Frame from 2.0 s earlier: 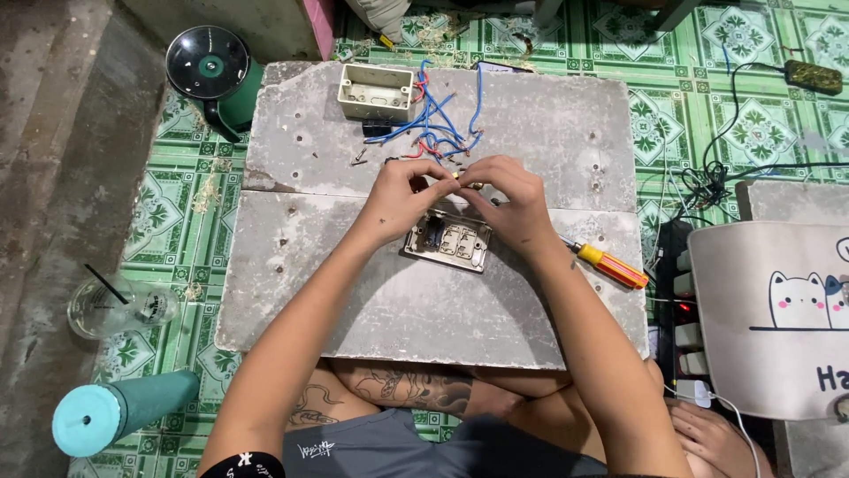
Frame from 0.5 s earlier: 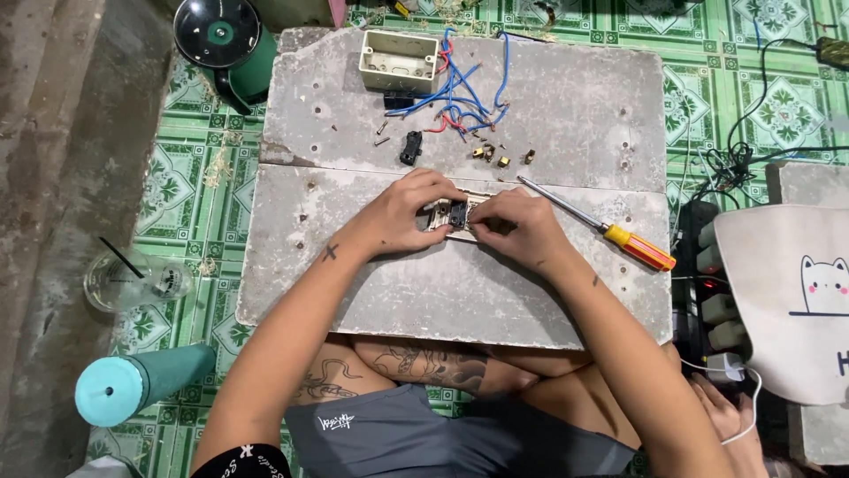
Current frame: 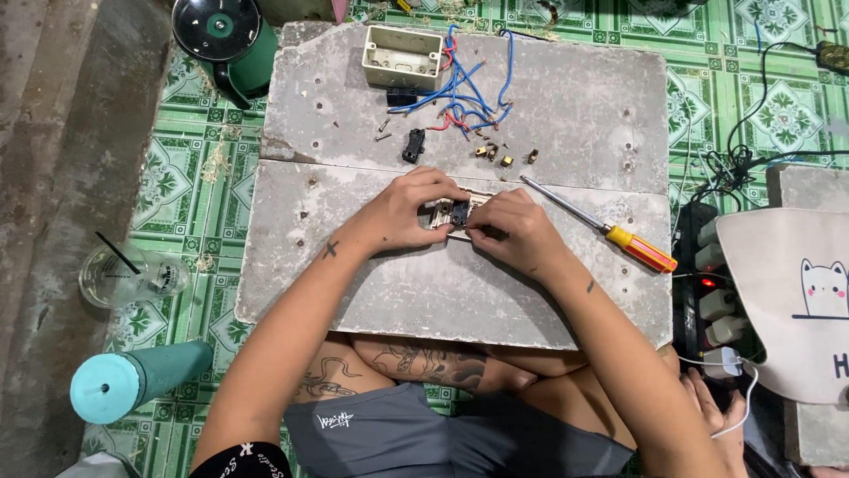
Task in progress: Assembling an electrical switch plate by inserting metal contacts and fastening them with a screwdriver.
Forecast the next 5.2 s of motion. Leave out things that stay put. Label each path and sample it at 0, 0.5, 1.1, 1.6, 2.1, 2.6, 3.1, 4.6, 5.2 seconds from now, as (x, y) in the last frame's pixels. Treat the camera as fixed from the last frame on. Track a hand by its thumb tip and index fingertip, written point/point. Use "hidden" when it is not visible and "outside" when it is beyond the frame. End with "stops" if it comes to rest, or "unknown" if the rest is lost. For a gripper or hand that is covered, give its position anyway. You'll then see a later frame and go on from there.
yellow and red screwdriver: (617, 235) (617, 235) (617, 235) (617, 241) (647, 243) (544, 251) (544, 240) (594, 232) (588, 232)
left hand: (448, 228)/(463, 200) (448, 229)/(462, 200) (447, 229)/(463, 199) (450, 229)/(468, 199) (449, 231)/(468, 201) (453, 229)/(470, 199) (451, 228)/(470, 199) (463, 221)/(462, 218) (462, 219)/(464, 215)
right hand: (473, 227)/(471, 227) (470, 230)/(469, 226) (583, 204)/(579, 194) (619, 258)/(626, 234) (657, 260)/(744, 233) (532, 255)/(571, 239) (537, 243)/(574, 226) (608, 225)/(663, 216) (603, 231)/(657, 221)

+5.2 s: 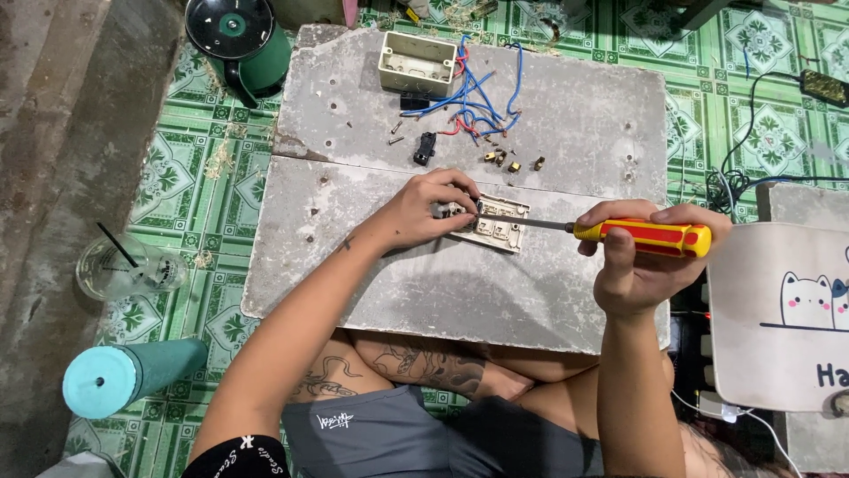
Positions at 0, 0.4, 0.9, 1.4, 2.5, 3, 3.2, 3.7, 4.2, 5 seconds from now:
yellow and red screwdriver: (604, 231) (607, 217) (600, 223) (600, 230) (555, 216) (536, 200) (533, 192) (535, 185) (515, 186) (502, 190)
left hand: (472, 220)/(473, 217) (470, 219)/(473, 215) (469, 218)/(477, 212) (464, 235)/(483, 203) (461, 231)/(483, 198) (463, 231)/(483, 199) (463, 232)/(482, 200) (460, 232)/(481, 202) (461, 240)/(480, 206) (456, 239)/(477, 208)
right hand: (618, 231)/(668, 224) (616, 216)/(667, 209) (609, 222)/(652, 212) (606, 226)/(649, 215) (538, 215)/(583, 191) (519, 199)/(567, 155) (536, 190)/(562, 147) (530, 181)/(547, 139) (511, 182)/(496, 152) (513, 196)/(473, 163)

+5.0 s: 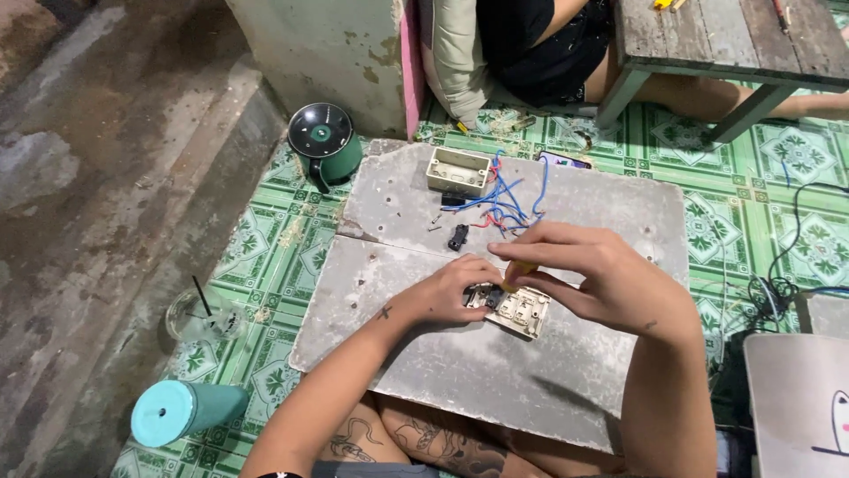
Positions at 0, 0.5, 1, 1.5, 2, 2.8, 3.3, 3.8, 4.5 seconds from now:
right hand: (527, 278)/(491, 250) (520, 284)/(490, 251) (524, 289)/(490, 248) (517, 297)/(487, 261) (509, 287)/(484, 250) (511, 282)/(484, 243) (508, 281)/(488, 250) (514, 275)/(484, 230) (503, 281)/(485, 252)

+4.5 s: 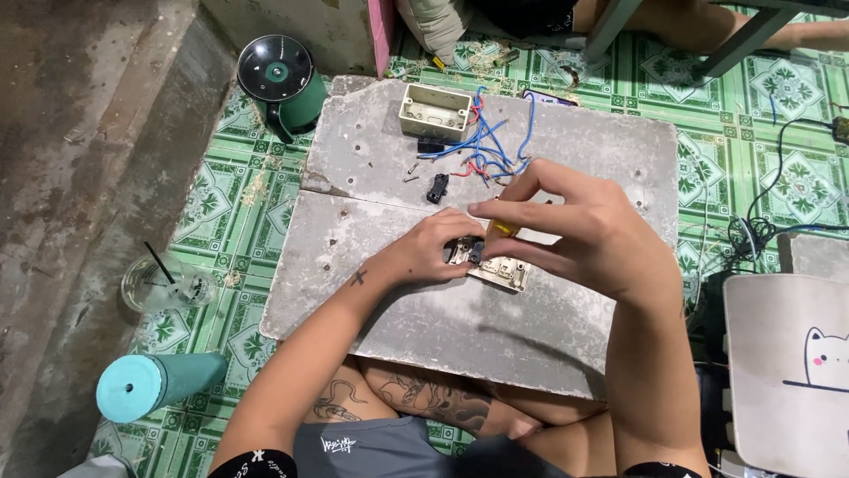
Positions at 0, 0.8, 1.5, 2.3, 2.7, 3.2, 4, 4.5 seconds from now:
right hand: (495, 245)/(474, 213) (506, 239)/(474, 192) (493, 243)/(463, 210) (502, 242)/(466, 203) (489, 243)/(464, 203) (499, 238)/(467, 193) (492, 249)/(468, 205) (506, 245)/(476, 197)

